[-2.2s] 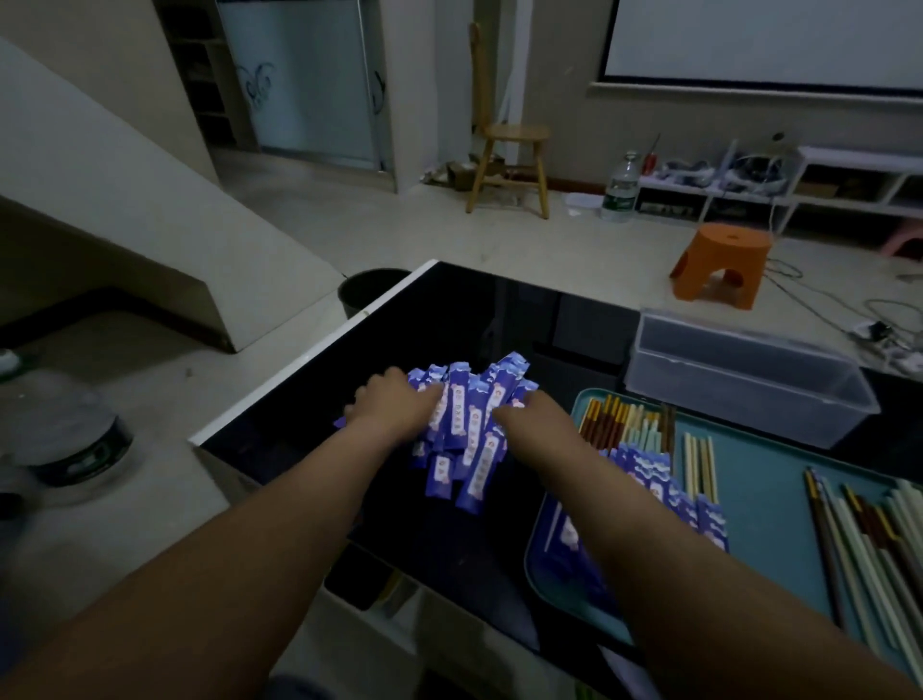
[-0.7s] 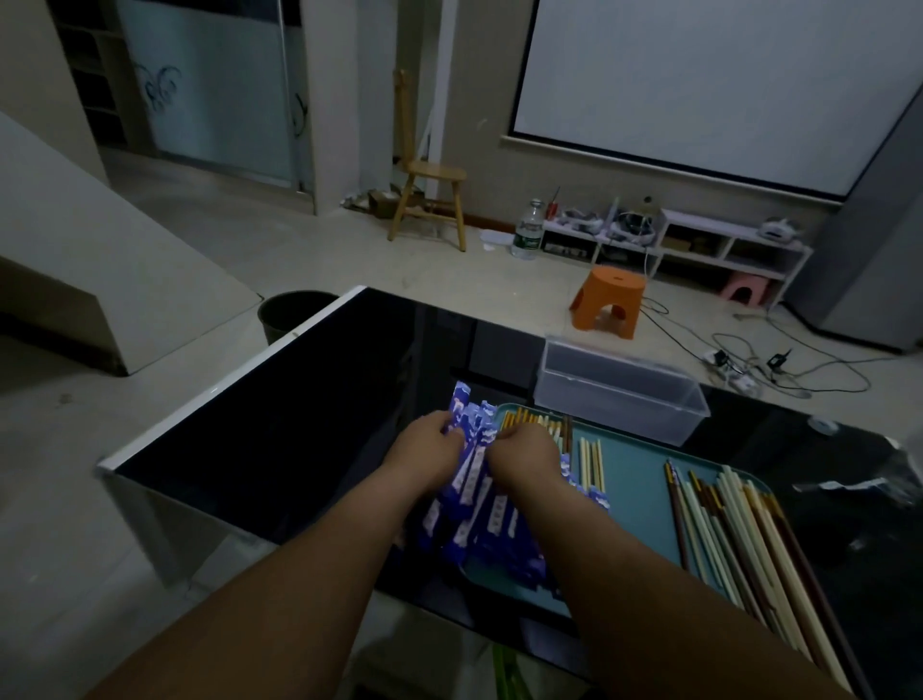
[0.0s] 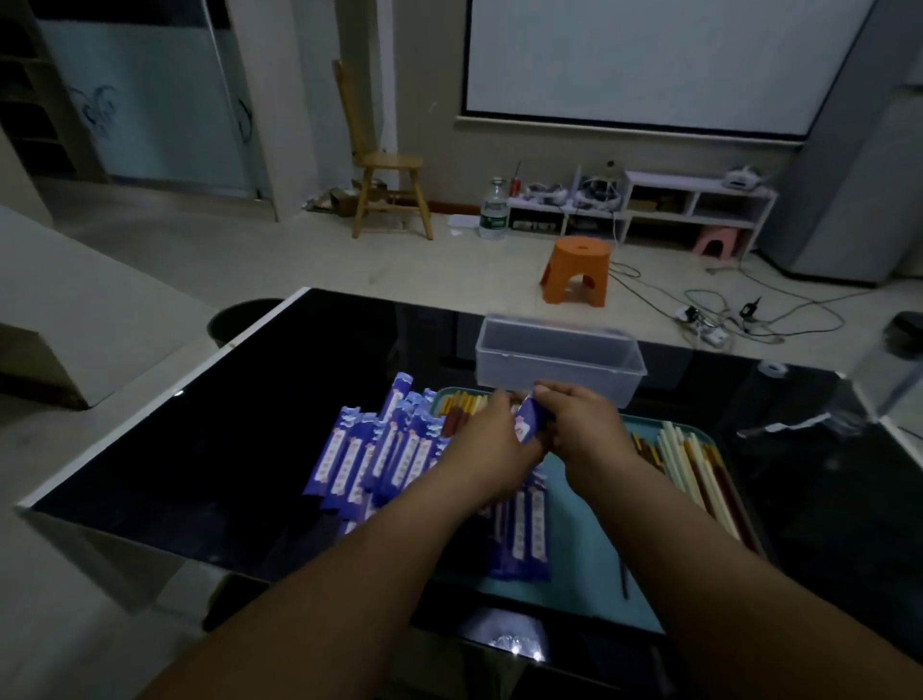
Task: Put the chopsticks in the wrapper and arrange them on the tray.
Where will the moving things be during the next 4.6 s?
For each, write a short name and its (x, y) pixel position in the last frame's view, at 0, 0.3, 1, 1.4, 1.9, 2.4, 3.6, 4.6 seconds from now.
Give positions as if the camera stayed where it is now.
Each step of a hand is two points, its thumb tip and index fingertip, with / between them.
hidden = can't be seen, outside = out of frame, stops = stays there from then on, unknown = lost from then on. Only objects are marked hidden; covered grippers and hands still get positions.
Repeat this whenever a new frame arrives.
blue chopstick wrapper: (525, 426) (567, 437) (604, 465) (609, 471) (590, 458) (590, 459) (540, 434) (573, 468)
pair of pale green chopsticks: hidden hidden hidden hidden hidden hidden (639, 546) (658, 447)
left hand: (555, 435)/(533, 406) (579, 450)/(585, 443) (622, 459)/(613, 461) (627, 464)/(620, 466) (607, 446)/(596, 452) (612, 450)/(601, 453) (564, 403)/(566, 407) (604, 451)/(593, 460)
right hand: (535, 393)/(531, 390) (586, 420)/(572, 408) (686, 498)/(686, 500) (667, 502)/(676, 504) (666, 503)/(672, 504) (636, 513)/(661, 526) (615, 517)/(637, 523) (636, 453)/(633, 463)

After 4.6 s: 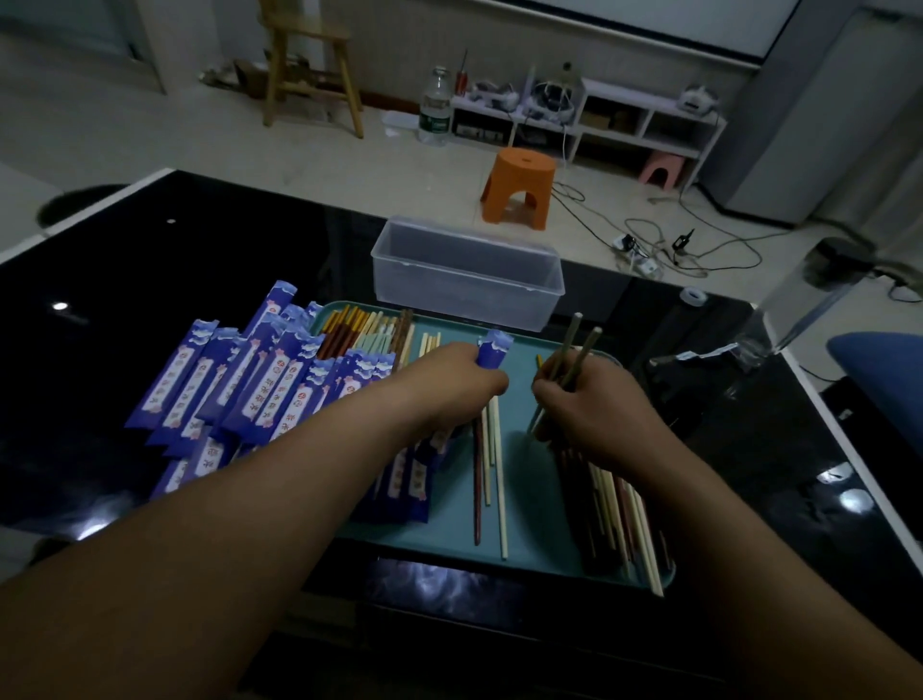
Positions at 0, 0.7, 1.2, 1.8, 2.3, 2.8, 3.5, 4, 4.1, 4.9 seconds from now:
blue chopstick wrapper: (467, 397) (477, 401) (490, 424) (472, 430) (459, 421) (370, 398) (341, 411) (335, 394) stops
pair of pale green chopsticks: (562, 375) (657, 319) (647, 322) (549, 376) (472, 407) (382, 378) (347, 388) (341, 374) stops
left hand: (503, 379)/(492, 388) (542, 371)/(535, 400) (544, 359)/(558, 418) (537, 388)/(534, 423) (521, 364)/(520, 395) (415, 329)/(407, 345) (354, 320)/(351, 299) (456, 391)/(456, 394) (471, 420)/(469, 416) (494, 453)/(478, 439)
right hand: (539, 381)/(533, 393) (655, 280)/(626, 315) (649, 271)/(622, 316) (638, 288)/(631, 267) (532, 340)/(508, 322) (490, 326)/(484, 315) (521, 348)/(509, 346) (490, 436)/(504, 447) (493, 443)/(508, 452) (508, 458)/(531, 462)

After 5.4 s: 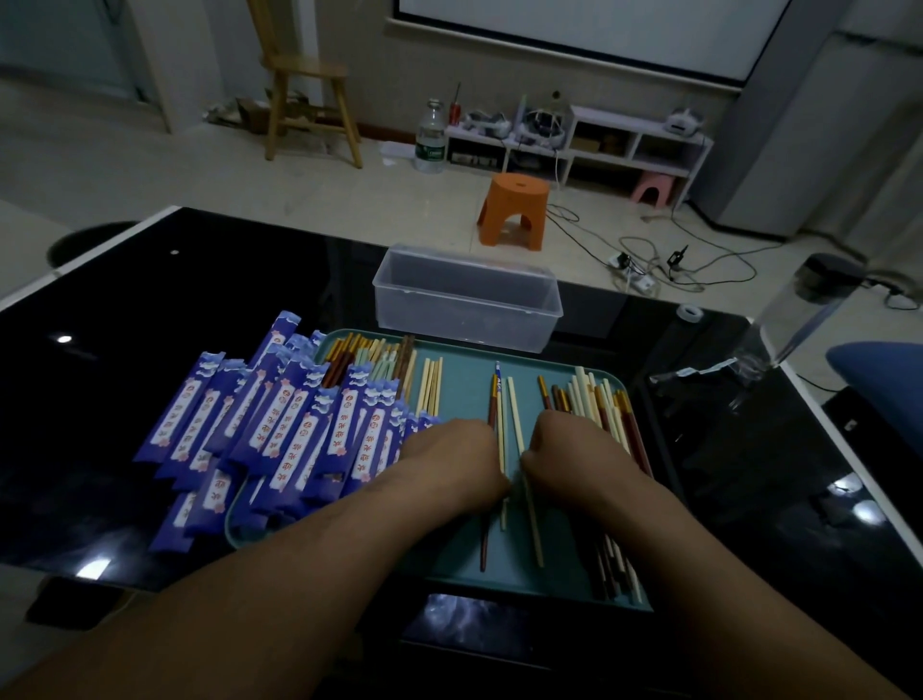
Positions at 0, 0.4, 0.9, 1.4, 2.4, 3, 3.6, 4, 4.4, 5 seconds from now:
pair of dark red gold-topped chopsticks: hidden (555, 471) (555, 471) (544, 484) (501, 371) (312, 365) (353, 365) (374, 367) (386, 361) (432, 364)
blue chopstick wrapper: hidden hidden hidden hidden hidden hidden hidden hidden (284, 419) (374, 396)
left hand: (505, 477)/(486, 466) (510, 472)/(502, 462) (514, 472)/(509, 446) (519, 455)/(509, 443) (457, 380)/(460, 379) (282, 348)/(269, 349) (271, 383)/(253, 379) (277, 366)/(262, 374) (316, 382)/(290, 395) (408, 316)/(425, 356)
right hand: (530, 452)/(539, 458) (578, 443)/(593, 450) (564, 444)/(569, 448) (528, 446)/(537, 456) (488, 370)/(496, 377) (424, 379)/(434, 400) (429, 381)/(434, 397) (436, 385)/(439, 400) (438, 384)/(440, 398) (460, 385)/(463, 401)

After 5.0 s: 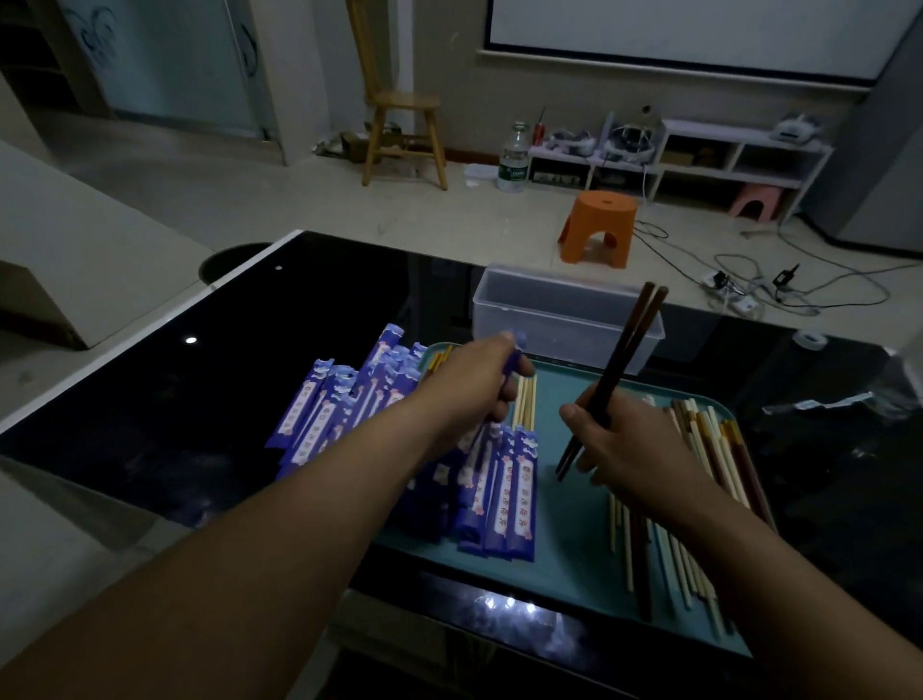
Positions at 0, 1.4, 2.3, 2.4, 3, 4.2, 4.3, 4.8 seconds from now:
pair of dark red gold-topped chopsticks: (610, 381) (664, 393) (573, 415) (552, 399) (505, 432) (527, 413) stops
blue chopstick wrapper: (483, 407) (550, 479) (538, 467) (529, 460) (487, 475) (507, 476) stops
left hand: (519, 334)/(532, 372) (607, 445)/(597, 452) (577, 412)/(581, 423) (561, 394)/(567, 401) (505, 354)/(501, 362) (641, 490)/(637, 458) (643, 490)/(638, 469) (648, 492)/(627, 479)
right hand: (565, 402)/(568, 418) (710, 336)/(706, 325) (621, 379)/(615, 379) (575, 406)/(564, 423) (523, 454)/(532, 483) (662, 471)/(671, 470) (662, 471)/(672, 475) (672, 478)/(677, 481)

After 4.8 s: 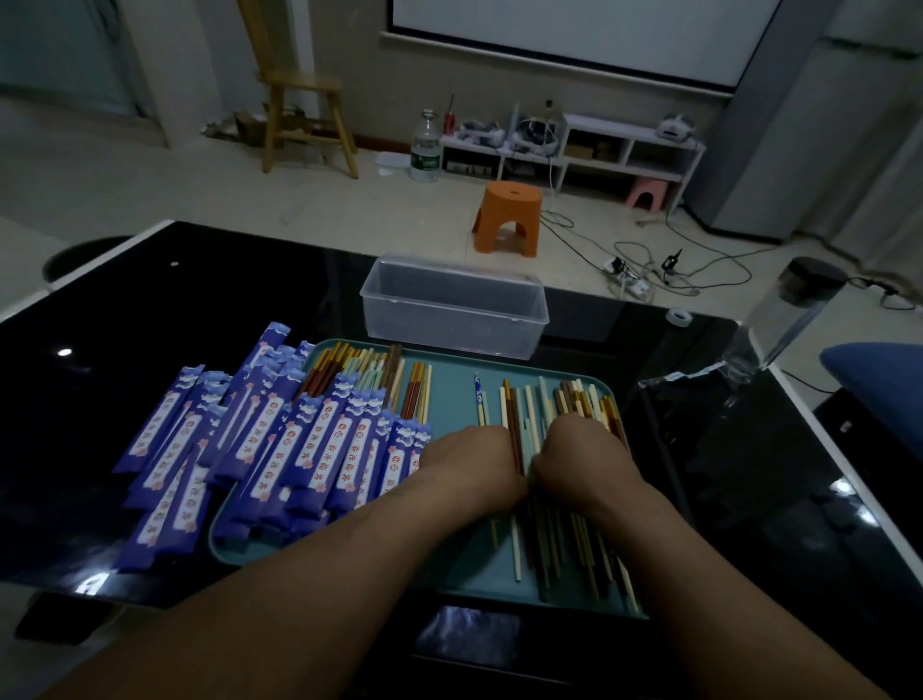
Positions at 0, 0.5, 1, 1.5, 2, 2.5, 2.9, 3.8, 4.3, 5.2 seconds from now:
pair of cream chopsticks: (512, 483) (507, 478) (516, 436) (519, 369) (521, 381) (554, 361) (547, 358) (439, 353) (452, 355) (630, 325)
blue chopstick wrapper: hidden hidden hidden hidden hidden hidden hidden (247, 430) (234, 405) (414, 427)
cream chopstick with blue top: (486, 459) (474, 468) (453, 475) (453, 475) (453, 475) (453, 475) (489, 480) stops
left hand: (529, 473)/(510, 462) (511, 467)/(496, 463) (526, 429)/(496, 445) (482, 431)/(493, 431) (475, 429)/(467, 397) (442, 394)/(452, 402) (475, 404)/(482, 418) (275, 412)/(255, 406) (260, 372)/(244, 375) (460, 425)/(446, 420)
right hand: (552, 457)/(553, 459) (521, 462)/(538, 469) (522, 423)/(519, 434) (481, 378)/(495, 391) (484, 380)/(497, 417) (508, 370)/(521, 409) (501, 365)/(507, 403) (391, 368)/(413, 419) (406, 377)/(417, 426) (578, 306)/(554, 346)

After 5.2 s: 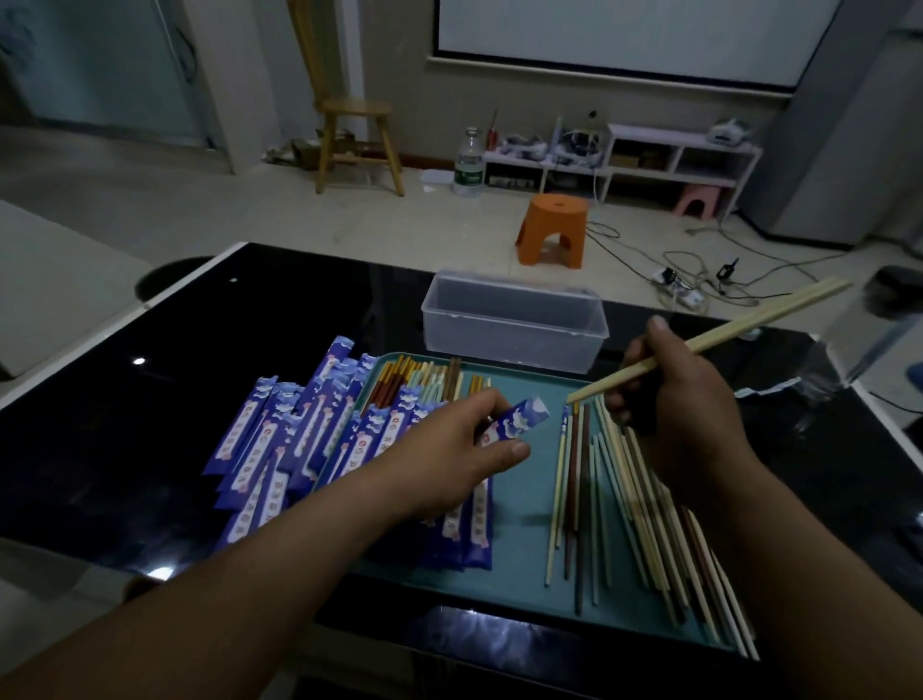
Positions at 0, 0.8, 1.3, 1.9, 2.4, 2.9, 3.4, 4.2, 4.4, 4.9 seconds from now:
pair of cream chopsticks: (707, 341) (601, 379) (545, 423) (476, 393) (458, 448) (506, 420) stops
blue chopstick wrapper: (483, 440) (500, 480) (496, 484) (465, 453) (460, 499) (474, 467) stops
pair of pale green chopsticks: hidden hidden hidden (596, 516) (596, 516) (596, 516) (606, 518) (615, 489) (614, 469) (622, 434)
cream chopstick with blue top: (557, 494) (557, 494) (557, 494) (557, 494) (557, 494) (561, 489) (541, 494) (524, 508) (527, 508) (548, 505)
left hand: (530, 439)/(515, 434) (541, 442)/(532, 455) (532, 450)/(527, 468) (489, 402)/(500, 409) (478, 407)/(470, 380) (571, 475)/(568, 470) (577, 492)/(557, 478) (574, 473)/(540, 476) (567, 468)/(534, 478) (576, 475)/(564, 461)
right hand: (651, 321)/(626, 361) (547, 373)/(522, 411) (561, 376)/(541, 402) (497, 426)/(494, 456) (474, 454)/(486, 502) (611, 485)/(617, 499) (580, 486)/(597, 489) (592, 460)/(615, 482) (600, 440)/(601, 444) (606, 412)/(602, 416)

